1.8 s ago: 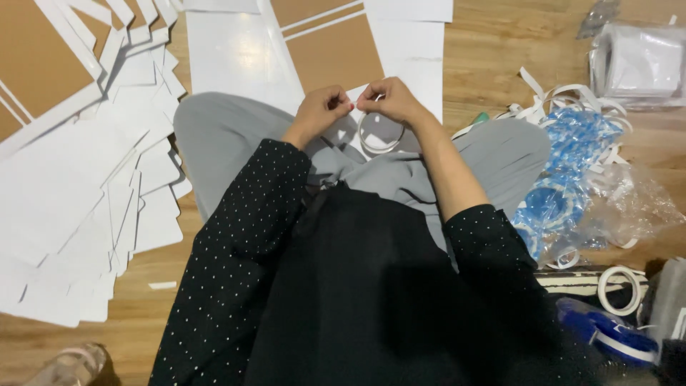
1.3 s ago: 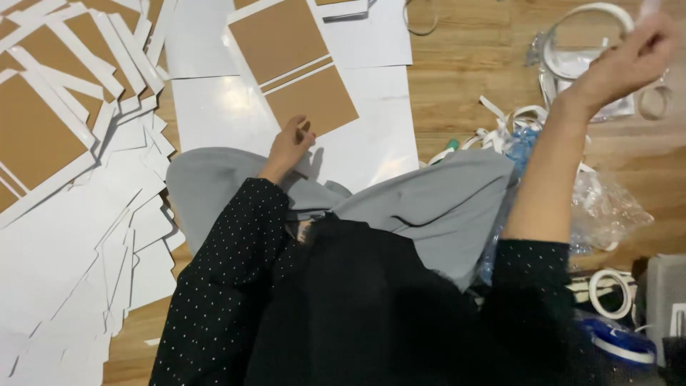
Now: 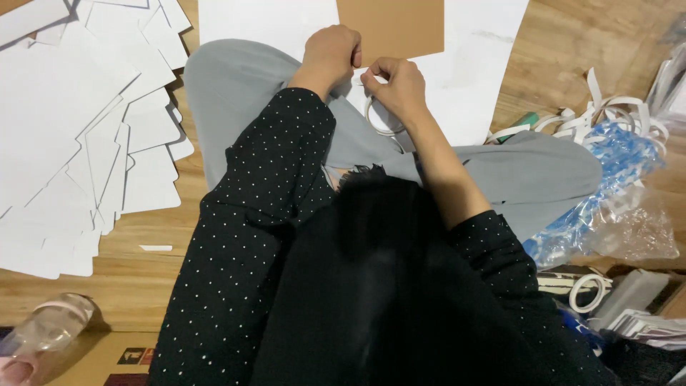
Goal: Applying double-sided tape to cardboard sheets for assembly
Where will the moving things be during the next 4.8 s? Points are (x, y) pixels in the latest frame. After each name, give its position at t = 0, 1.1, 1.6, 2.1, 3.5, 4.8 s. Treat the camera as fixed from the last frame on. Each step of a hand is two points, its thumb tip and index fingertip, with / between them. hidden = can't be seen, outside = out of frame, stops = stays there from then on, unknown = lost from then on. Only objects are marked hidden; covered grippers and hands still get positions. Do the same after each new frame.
white double-sided tape roll: (387, 114) (399, 106) (474, 83) (467, 92) (469, 93) (504, 101)
brown and white cardboard sheet: (390, 26) (392, 28) (388, 22) (384, 21) outside outside
left hand: (335, 63)/(354, 66) (351, 67)/(356, 52) (349, 62)/(352, 53) (344, 73)/(348, 51) (354, 64)/(359, 56) (412, 110)/(438, 68)
right hand: (368, 78)/(372, 85) (377, 81)/(386, 80) (446, 66)/(449, 67) (451, 67)/(455, 68) (448, 61)/(448, 64) (534, 28)/(547, 36)

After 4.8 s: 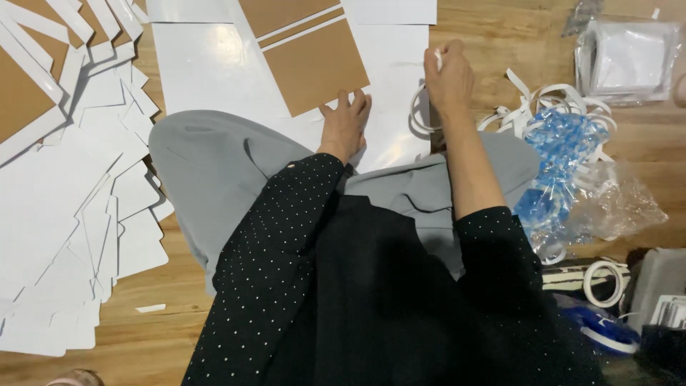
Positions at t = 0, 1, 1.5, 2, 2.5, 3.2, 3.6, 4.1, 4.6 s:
white double-sided tape roll: (429, 110) (408, 147) (406, 142) (402, 139) (405, 145) (399, 150) (397, 154) (394, 147) (390, 137)
brown and white cardboard sheet: (301, 28) (305, 35) (304, 30) (304, 18) (18, 79) outside stops
left hand: (355, 136)/(365, 98) (260, 53)/(236, 45) (239, 13)/(215, 10) (284, 39)/(282, 39) (70, 93)/(73, 98) (185, 119)/(187, 111) (237, 104)/(235, 99) (274, 97)/(276, 93) (293, 44)/(295, 25)
right hand: (427, 49)/(443, 53) (377, 127)/(376, 96) (377, 122)/(376, 95) (374, 113)/(372, 93) (381, 119)/(384, 91) (372, 130)/(380, 114) (367, 131)/(378, 108) (353, 130)/(369, 107) (356, 119)/(367, 104)

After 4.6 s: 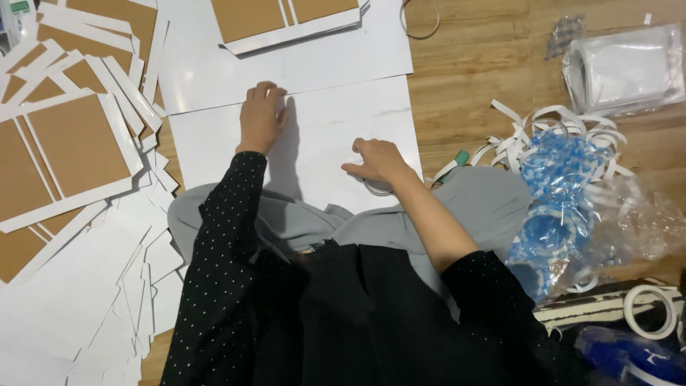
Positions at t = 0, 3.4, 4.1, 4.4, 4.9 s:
white double-sided tape roll: (381, 180) (346, 229) (395, 171) (395, 148) (384, 160)
brown and white cardboard sheet: (287, 15) (287, 15) (320, 123) (328, 104) (327, 100)
left hand: (282, 110)/(282, 95) (130, 119)/(140, 122) (255, 141)/(245, 133) (259, 139)/(259, 129) (293, 170)/(290, 141)
right hand: (345, 168)/(356, 152) (294, 231)/(295, 196) (378, 133)/(396, 134) (386, 112)/(397, 95) (365, 135)/(378, 131)

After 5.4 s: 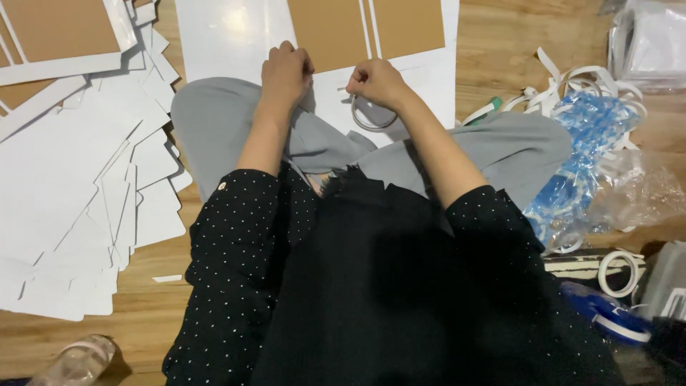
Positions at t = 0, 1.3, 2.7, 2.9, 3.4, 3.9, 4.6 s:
white double-sided tape roll: (374, 109) (351, 103) (475, 64) (472, 69) (477, 70) (481, 72) (468, 78)
brown and white cardboard sheet: (369, 28) (366, 29) (367, 20) (363, 18) (362, 15) (363, 13) (357, 13)
left hand: (303, 72)/(308, 68) (300, 82)/(308, 74) (311, 91)/(300, 62) (311, 92)/(297, 63) (310, 92)/(298, 67) (309, 91)/(300, 70) (430, 114)/(428, 68)
right hand: (352, 88)/(356, 91) (328, 81)/(330, 80) (445, 56)/(454, 55) (450, 58)/(453, 58) (452, 60)/(455, 56) (445, 60)/(450, 56) (435, 58)/(429, 58)

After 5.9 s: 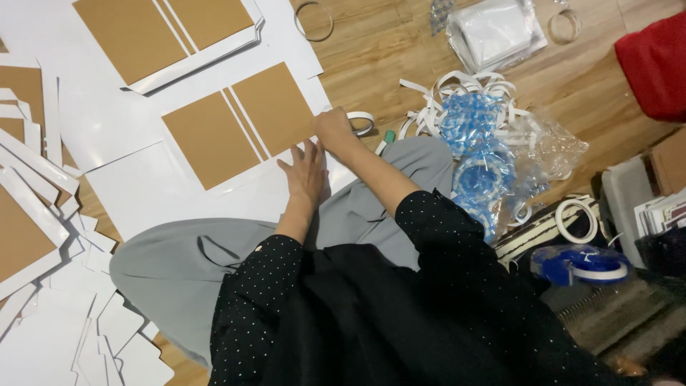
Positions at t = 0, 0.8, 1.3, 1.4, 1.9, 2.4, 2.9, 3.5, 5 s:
white double-sided tape roll: (359, 123) (356, 127) (356, 156) (356, 156) (352, 154) (351, 154) (340, 147) (325, 156) (326, 167)
brown and white cardboard sheet: (245, 124) (245, 124) (245, 124) (245, 124) (248, 123) (248, 121) (232, 115) (241, 116) (236, 132)
left hand: (325, 174)/(318, 145) (325, 173)/(319, 146) (266, 166)/(234, 155) (215, 168)/(177, 177) (217, 168)/(199, 178) (217, 178)/(179, 184) (174, 135)/(168, 130) unknown
right hand: (322, 134)/(322, 130) (312, 119)/(315, 108) (310, 160)/(315, 126) (312, 160)/(315, 127) (313, 158)/(315, 128) (313, 159)/(314, 125) (315, 131)/(312, 90) (311, 119)/(325, 126) (314, 160)/(313, 145)

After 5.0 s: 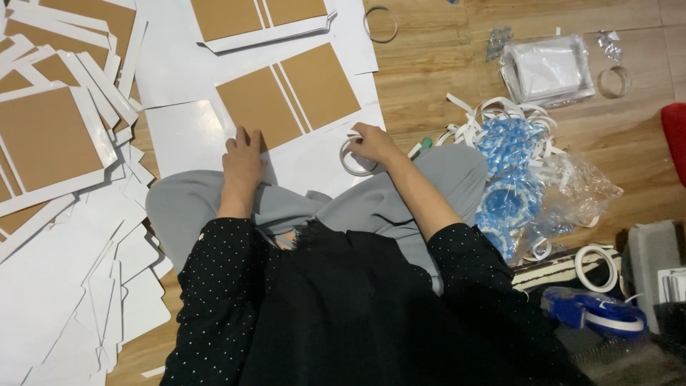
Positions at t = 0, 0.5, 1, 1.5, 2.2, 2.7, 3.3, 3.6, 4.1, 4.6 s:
white double-sided tape roll: (359, 157) (364, 154) (365, 161) (330, 160) (311, 137) (325, 143) (345, 151) (300, 164) (299, 168) (298, 169)
brown and white cardboard sheet: (290, 98) (292, 101) (296, 103) (282, 84) (282, 84) (282, 84) (266, 111) (255, 122) (256, 130) (258, 131)
left hand: (263, 162)/(255, 133) (264, 157)/(263, 148) (261, 156)/(261, 129) (315, 155)/(308, 151) (307, 144)/(300, 140) (302, 136)/(296, 140) (253, 139)/(249, 146) (256, 163)/(258, 156) (253, 165)/(258, 159) (264, 164)/(260, 162)
right hand: (349, 147)/(351, 134) (359, 141)/(356, 130) (362, 149)/(353, 127) (321, 156)/(311, 131) (315, 142)/(303, 126) (311, 128)/(309, 129) (325, 133)/(334, 131) (278, 150)/(282, 151) stops

